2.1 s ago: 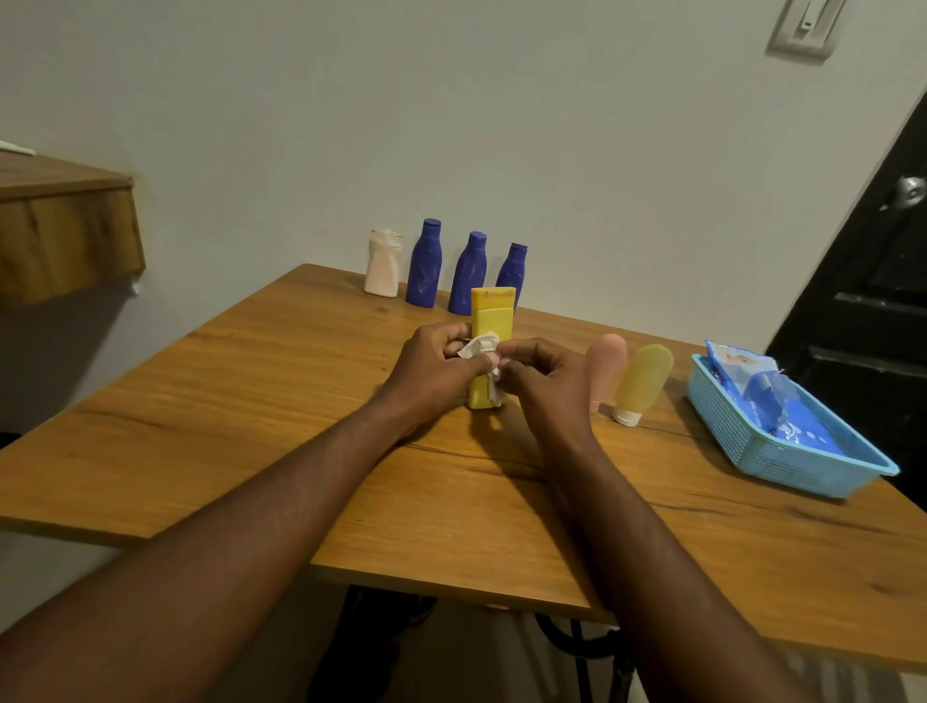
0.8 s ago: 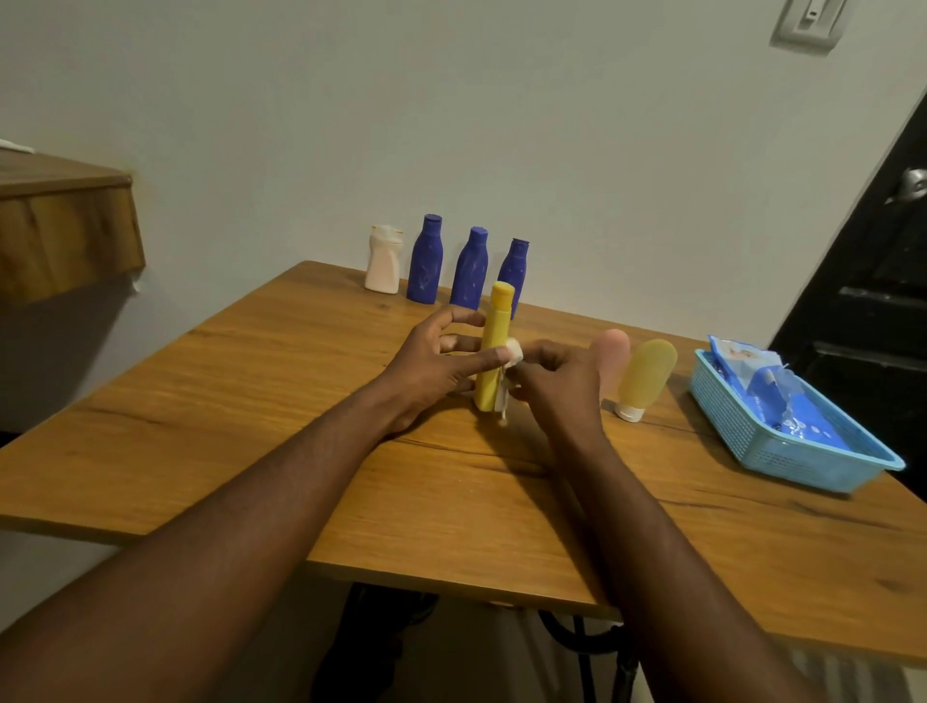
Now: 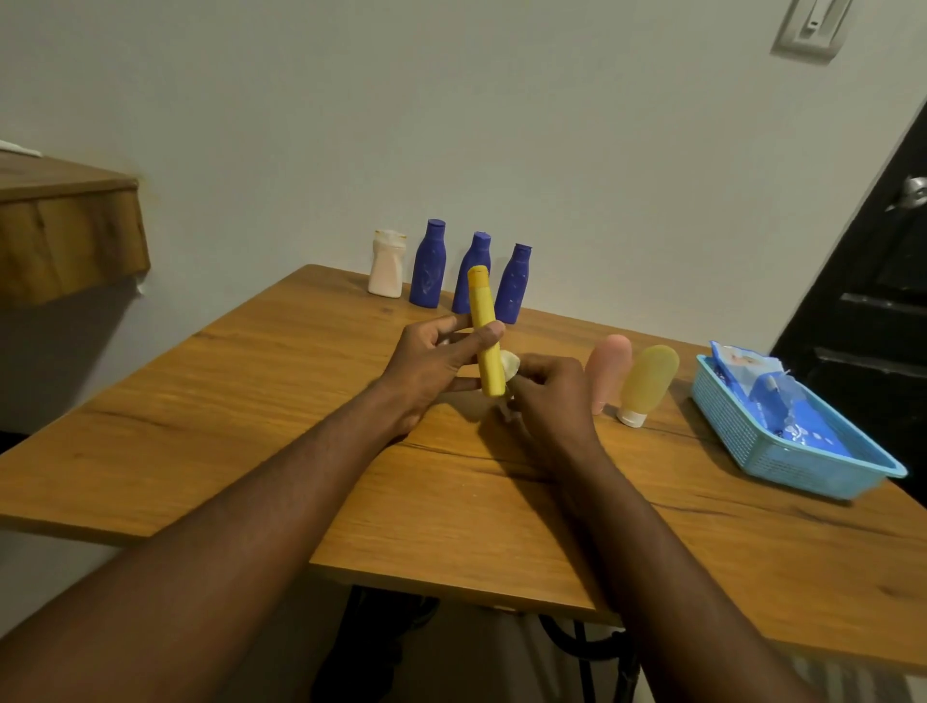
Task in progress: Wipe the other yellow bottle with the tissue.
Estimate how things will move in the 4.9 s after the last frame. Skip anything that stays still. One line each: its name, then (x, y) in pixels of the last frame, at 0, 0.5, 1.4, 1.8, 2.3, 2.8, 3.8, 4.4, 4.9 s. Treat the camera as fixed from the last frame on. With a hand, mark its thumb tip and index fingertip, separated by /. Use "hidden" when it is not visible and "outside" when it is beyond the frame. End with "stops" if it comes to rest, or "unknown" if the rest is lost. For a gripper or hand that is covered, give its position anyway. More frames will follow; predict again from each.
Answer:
flat yellow bottle: (487, 330) (503, 350) (509, 363) (510, 363) (511, 363) (510, 362) (498, 356) (492, 355) (490, 359)
white tissue: (508, 368) (528, 340) (518, 298) (515, 296) (512, 297) (527, 290) (544, 309) (505, 318) (481, 316)
left hand: (497, 329)/(488, 321) (518, 363)/(509, 327) (513, 375)/(517, 342) (512, 376)/(517, 342) (506, 376)/(518, 342) (516, 375)/(518, 340) (525, 370)/(501, 333) (514, 367)/(501, 348) (492, 369)/(495, 352)
right hand: (503, 369)/(495, 365) (533, 344)/(533, 320) (534, 305)/(519, 298) (530, 300)/(515, 291) (530, 299)/(513, 292) (534, 300)/(521, 286) (535, 319)/(547, 300) (522, 337)/(517, 312) (491, 342)/(495, 314)

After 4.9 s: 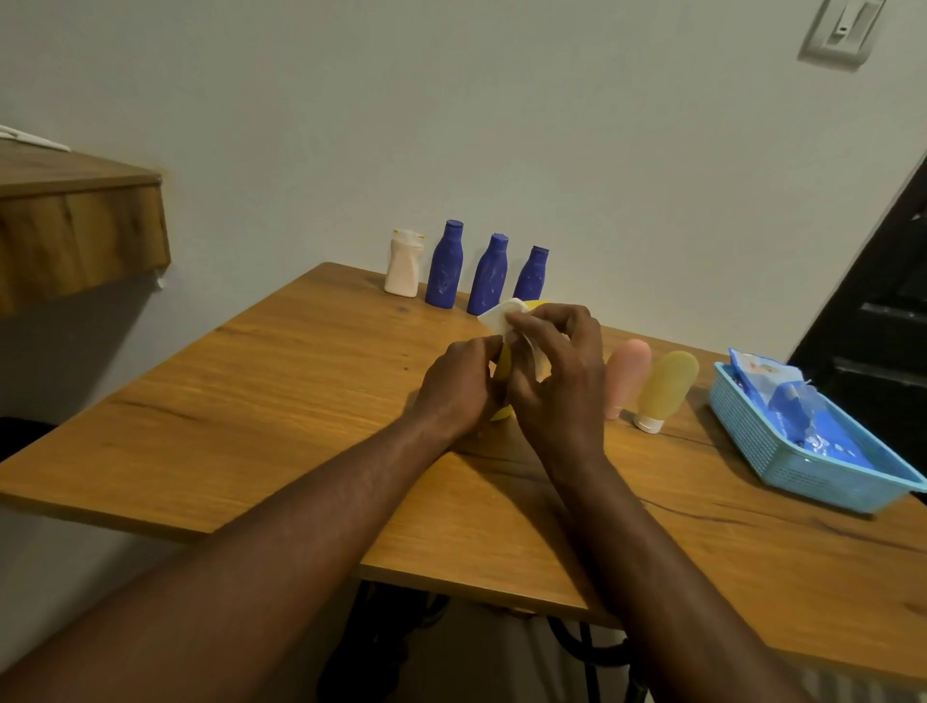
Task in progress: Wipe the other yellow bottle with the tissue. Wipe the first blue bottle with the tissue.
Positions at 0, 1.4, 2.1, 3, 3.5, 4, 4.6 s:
flat yellow bottle: (508, 361) (513, 350) (531, 350) (587, 352) stops
white tissue: (503, 317) (521, 394) (562, 360) (637, 346) (641, 334) (648, 334) (618, 237)
left hand: (511, 371)/(514, 354) (516, 370)/(516, 338) (523, 363)/(529, 339) (575, 361)/(575, 335) (575, 364)/(573, 336) (570, 374)/(571, 336) (539, 246)/(540, 221)
right hand: (512, 343)/(516, 316) (531, 369)/(534, 360) (575, 334)/(578, 327) (657, 327)/(647, 317) (659, 314)/(652, 304) (666, 314)/(660, 301) (627, 217)/(618, 204)

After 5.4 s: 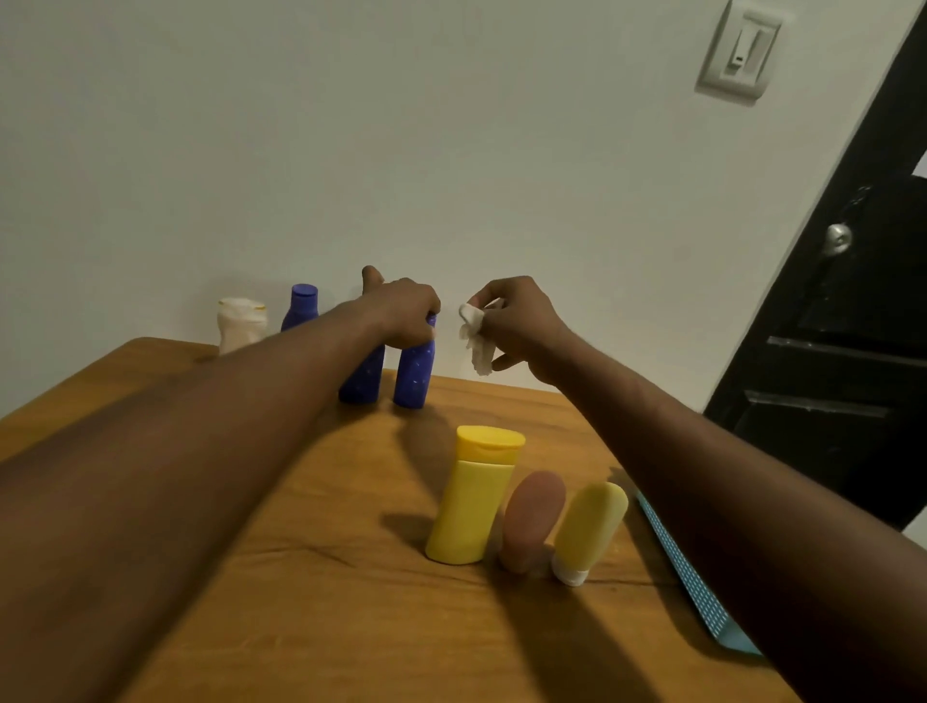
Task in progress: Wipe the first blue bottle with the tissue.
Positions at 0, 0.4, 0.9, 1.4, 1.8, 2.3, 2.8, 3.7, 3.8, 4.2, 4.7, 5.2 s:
white tissue: (478, 336) (490, 304) (459, 281) (410, 510) (381, 509) (356, 459) (343, 468) (345, 480) (326, 483) (373, 475) (379, 494) (396, 526)
small blue bottle: (416, 364) (417, 352) (349, 412) (323, 555) (320, 556) (322, 556) (332, 557) (337, 562) (331, 564) (334, 559) (334, 571) (331, 569)
left hand: (427, 327)/(431, 314) (426, 310)/(424, 311) (385, 352)/(376, 326) (358, 523)/(352, 449) (341, 518)/(326, 446) (336, 511)/(325, 443) (352, 519)/(336, 459) (359, 525)/(342, 458) (352, 524)/(333, 463) (349, 512)/(330, 440) (328, 498)/(339, 452) (319, 498)/(335, 463)
right hand: (478, 322)/(471, 312) (498, 293)/(488, 287) (445, 296)/(456, 282) (400, 500)/(391, 495) (390, 502)/(377, 504) (362, 464)/(334, 426) (343, 489)/(316, 457) (359, 496)/(334, 481) (340, 504)/(311, 498) (392, 473)/(375, 461) (392, 498)/(397, 472) (375, 536)/(379, 499)

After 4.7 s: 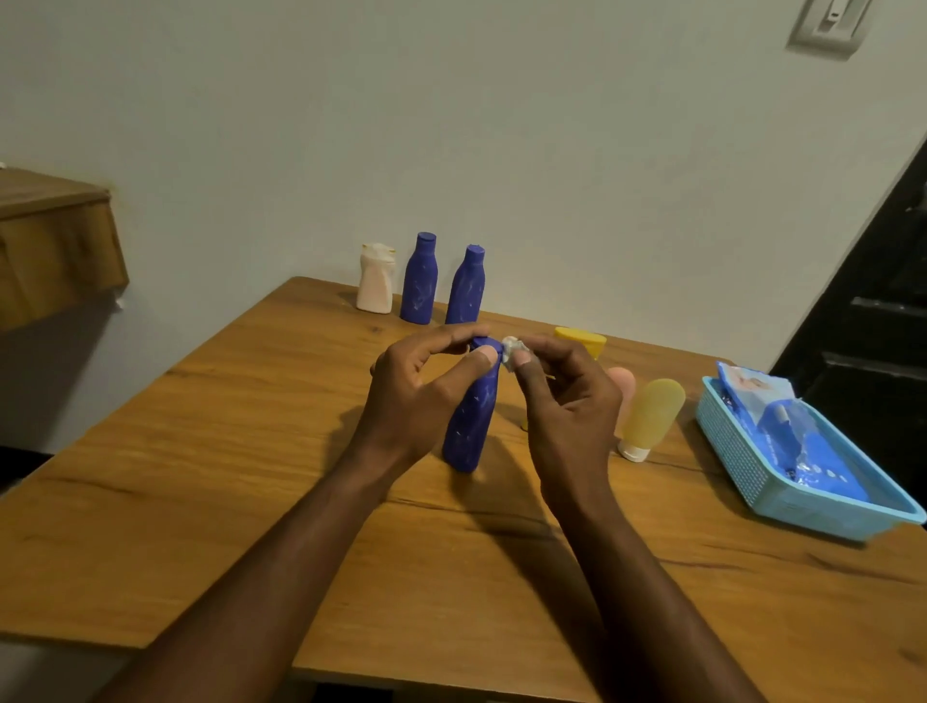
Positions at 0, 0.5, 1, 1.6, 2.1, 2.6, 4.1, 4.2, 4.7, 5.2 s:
white tissue: (511, 349) (524, 368) (510, 380) (510, 407) (510, 399) (508, 395) (488, 392) (481, 419) (477, 433) (466, 418)
left hand: (481, 348)/(484, 325) (476, 347)/(484, 330) (485, 348)/(478, 330) (487, 333)/(472, 338) (480, 328)/(473, 340) (485, 331)/(483, 333) (477, 330)/(480, 327) (478, 331)/(479, 325) (479, 332)/(483, 322) (478, 329)/(483, 318)
right hand: (521, 351)/(523, 337) (510, 372)/(513, 350) (507, 385)/(506, 371) (497, 400)/(499, 393) (499, 394)/(493, 383) (499, 390)/(498, 377) (493, 392)/(493, 385) (481, 414)/(483, 412) (478, 424)/(483, 425) (470, 417)/(476, 411)

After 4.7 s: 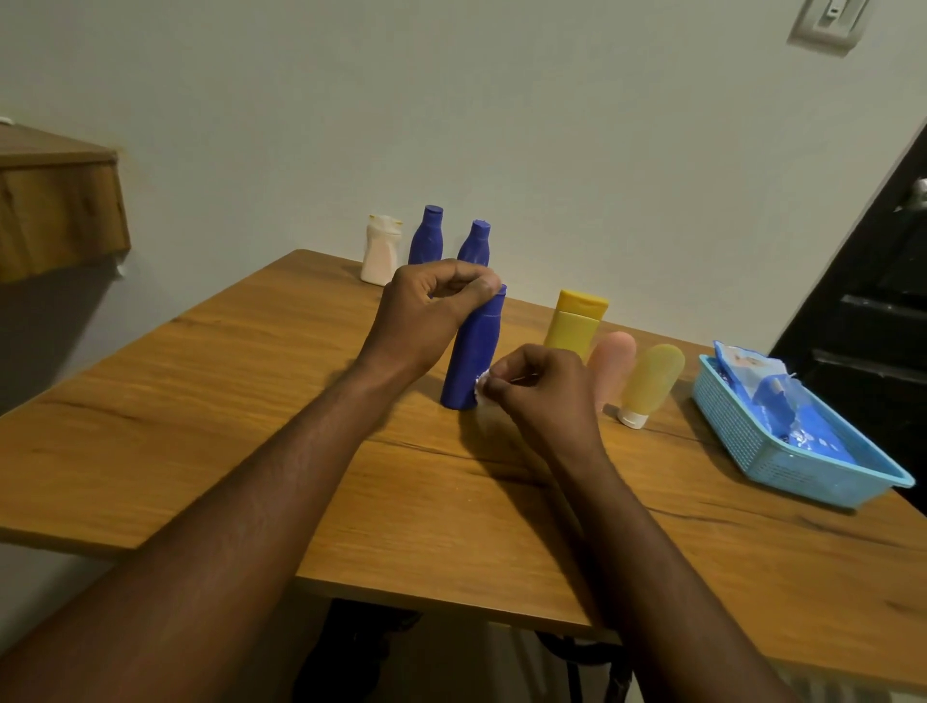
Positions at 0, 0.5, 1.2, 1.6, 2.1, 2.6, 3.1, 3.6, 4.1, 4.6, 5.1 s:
white tissue: (482, 383) (473, 364) (464, 387) (454, 404) (460, 381) (469, 363) (470, 366) (501, 348) (498, 348) (495, 372) (500, 358)
right hand: (483, 374)/(489, 375) (477, 364)/(483, 357) (465, 384)/(471, 380) (459, 396)/(459, 393) (464, 376)/(467, 375) (472, 360)/(478, 360) (474, 361)/(479, 361) (506, 335)/(514, 338) (503, 340)/(511, 335) (495, 363)/(500, 352) (501, 352)/(500, 342)

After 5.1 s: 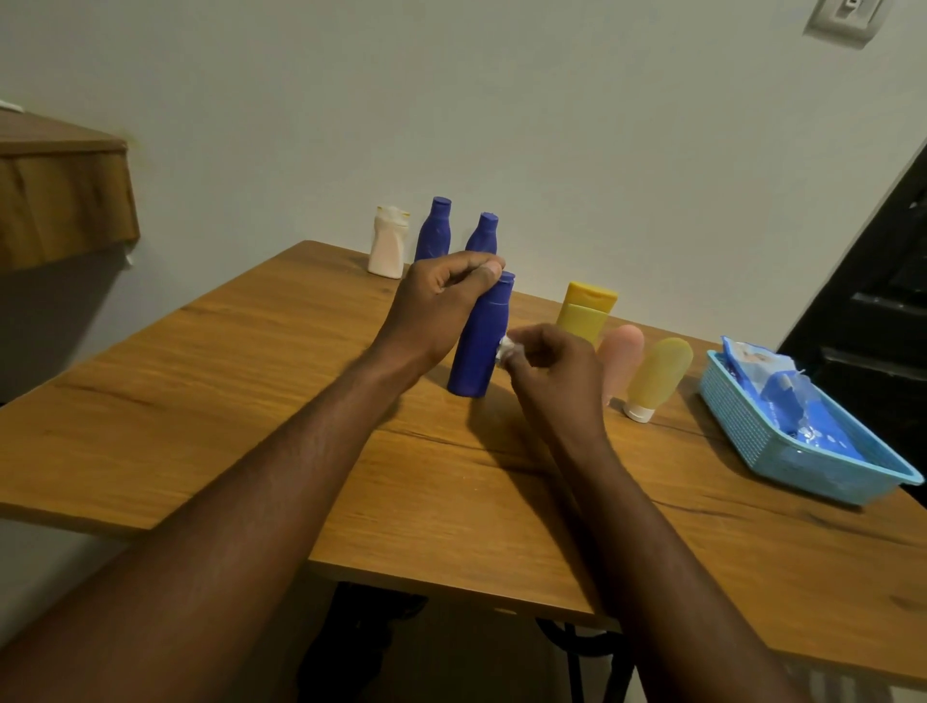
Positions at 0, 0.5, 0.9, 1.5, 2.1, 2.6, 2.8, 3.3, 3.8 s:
white tissue: (507, 349) (511, 351) (514, 335) (492, 374) (494, 382) (442, 376) (469, 382) (462, 378) (498, 370)
right hand: (508, 344)/(507, 334) (512, 345)/(511, 332) (513, 333)/(514, 322) (490, 371)/(499, 368) (496, 378)/(501, 375) (439, 388)/(447, 389) (465, 380)/(478, 385) (464, 378)/(474, 375) (489, 370)/(503, 341)

